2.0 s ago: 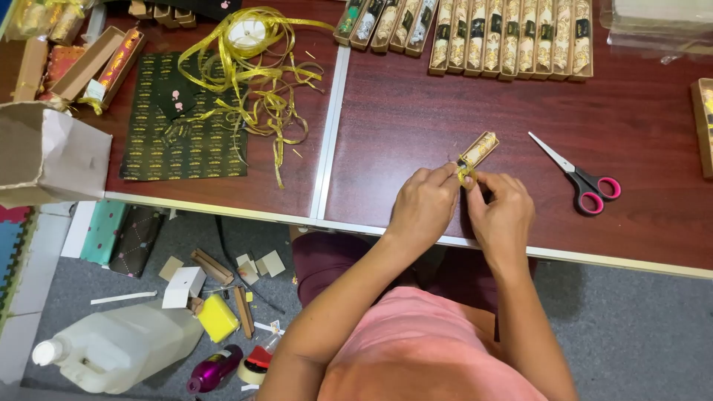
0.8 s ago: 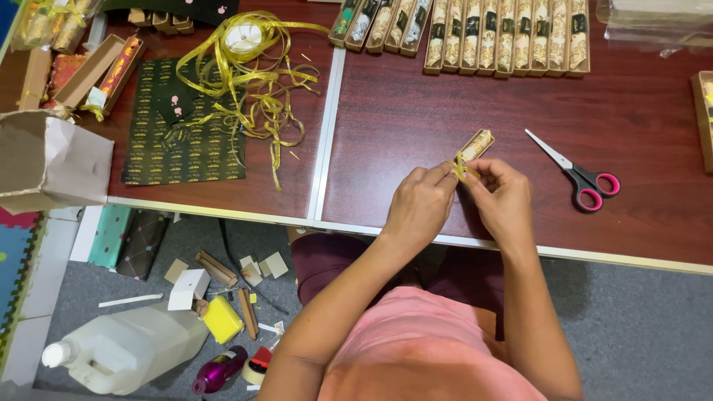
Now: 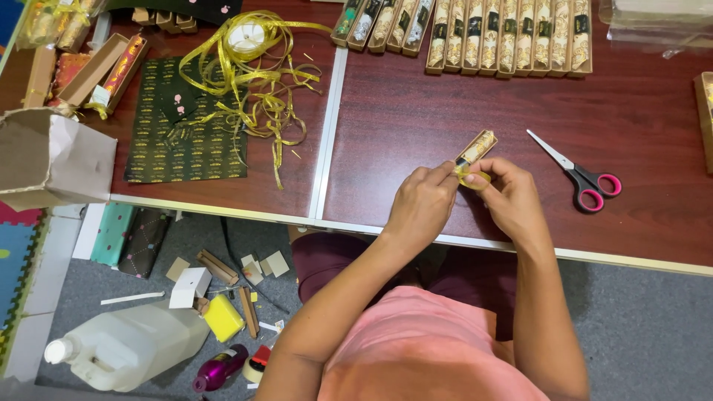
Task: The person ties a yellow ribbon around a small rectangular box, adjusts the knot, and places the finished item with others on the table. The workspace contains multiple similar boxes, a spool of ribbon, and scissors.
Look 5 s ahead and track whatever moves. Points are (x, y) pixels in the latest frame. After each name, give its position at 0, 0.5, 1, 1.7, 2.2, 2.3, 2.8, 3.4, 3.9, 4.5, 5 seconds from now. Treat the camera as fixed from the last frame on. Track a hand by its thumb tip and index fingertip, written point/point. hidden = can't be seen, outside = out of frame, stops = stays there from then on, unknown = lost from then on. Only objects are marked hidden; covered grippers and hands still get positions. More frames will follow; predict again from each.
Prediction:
short piece of yellow ribbon: (474, 180) (497, 179) (479, 185) (467, 177) (476, 183) (477, 184) (478, 180) (473, 183) (468, 176) (465, 169) (462, 174)
right hand: (465, 174)/(466, 169) (507, 185)/(508, 176) (505, 197)/(515, 190) (466, 188)/(475, 174) (485, 196)/(478, 182) (485, 193)/(479, 175) (476, 187)/(469, 178) (471, 190)/(470, 177) (471, 179)/(474, 176) (467, 176)/(469, 165) (468, 177)/(470, 178)

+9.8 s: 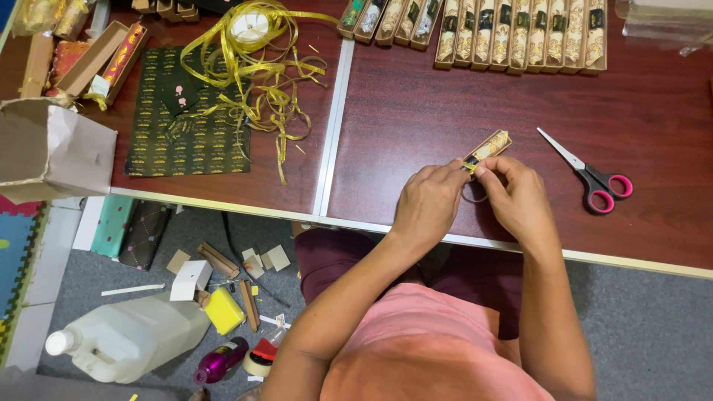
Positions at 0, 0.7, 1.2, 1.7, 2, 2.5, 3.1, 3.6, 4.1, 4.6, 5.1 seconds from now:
short piece of yellow ribbon: (471, 170) (470, 176) (472, 176) (471, 176) (471, 179) (470, 178) (469, 186) stops

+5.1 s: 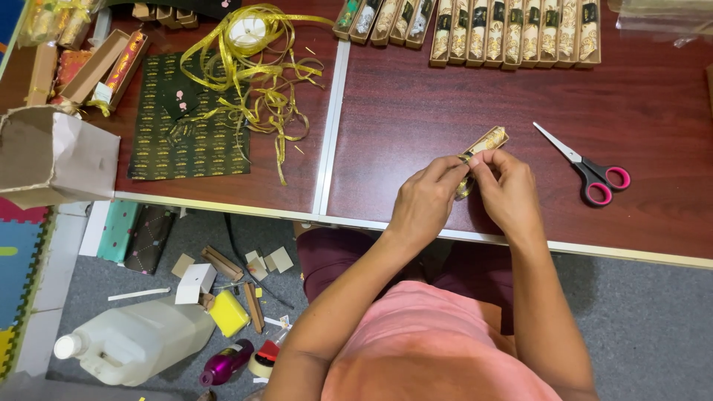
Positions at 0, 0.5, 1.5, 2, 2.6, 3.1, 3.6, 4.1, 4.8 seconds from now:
small kraft box with wrapped roll: (467, 158) (467, 158) (470, 165) (468, 164) (468, 166) (466, 168) (462, 173) (464, 172) (467, 170)
left hand: (455, 182)/(466, 172) (456, 181)/(466, 172) (457, 182)/(458, 161) (459, 185)/(457, 160) (455, 158)/(456, 157) (448, 160)/(451, 160) (438, 161)/(449, 151) (456, 172)/(457, 170) (455, 167)/(455, 166)
right hand: (475, 165)/(470, 167) (474, 164)/(469, 166) (479, 181)/(476, 163) (473, 178)/(464, 167) (477, 182)/(475, 160) (477, 191)/(484, 185) (470, 189)/(463, 165) (468, 187)/(464, 164) (482, 174)/(474, 173)

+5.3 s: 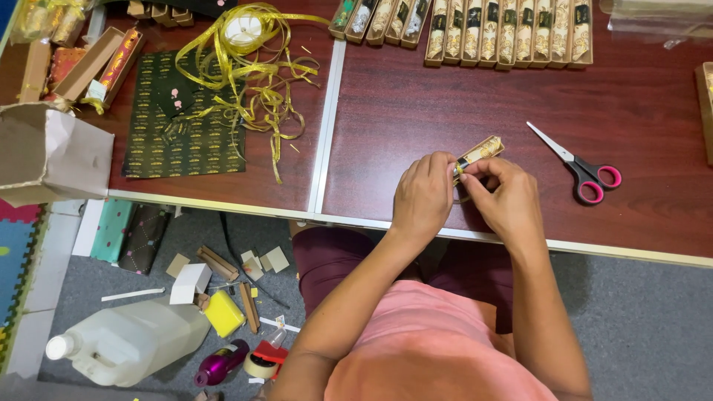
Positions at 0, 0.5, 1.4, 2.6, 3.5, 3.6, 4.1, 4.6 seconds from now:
right hand: (466, 180)/(467, 173) (466, 169)/(462, 165) (464, 176)/(466, 174) (465, 160)/(468, 167) (477, 166)/(476, 161) (473, 174)/(475, 170) (468, 171)/(466, 165) (469, 167)/(467, 173)

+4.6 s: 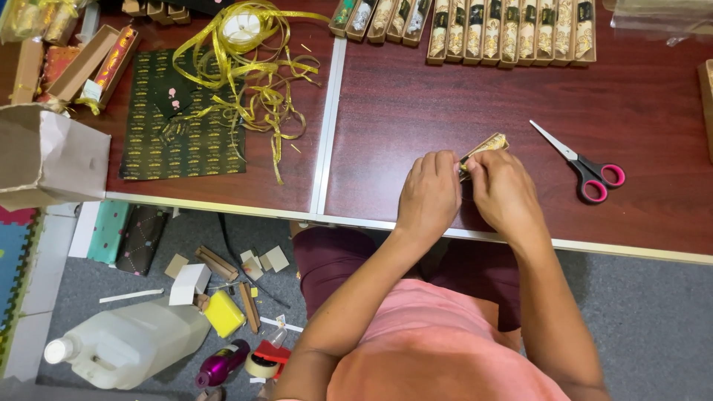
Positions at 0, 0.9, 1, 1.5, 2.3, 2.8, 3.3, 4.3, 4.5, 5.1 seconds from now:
small kraft box with wrapped roll: (466, 164) (466, 161) (466, 163) (467, 166) (469, 169) (469, 173) (470, 173) (470, 173) (468, 175) (474, 181)
short piece of yellow ribbon: (463, 169) (464, 171) (464, 167) (471, 173) (469, 183) (469, 181) (464, 175) (469, 180) (467, 179) (475, 187)
left hand: (454, 166)/(451, 165) (458, 166)/(451, 167) (457, 166)/(451, 167) (455, 166)/(450, 168) (450, 162)/(447, 166) (452, 167)/(447, 169) (449, 166)/(453, 162) (456, 179)/(453, 180) (453, 177)/(451, 178) (468, 188)/(464, 189)
right hand: (472, 166)/(470, 172) (469, 161)/(469, 167) (470, 166)/(471, 165) (478, 183)/(480, 174) (483, 200)/(482, 199) (473, 199)/(481, 190) (469, 184)/(467, 176) (479, 186)/(481, 181) (476, 187)/(477, 184) (479, 176)/(478, 170)

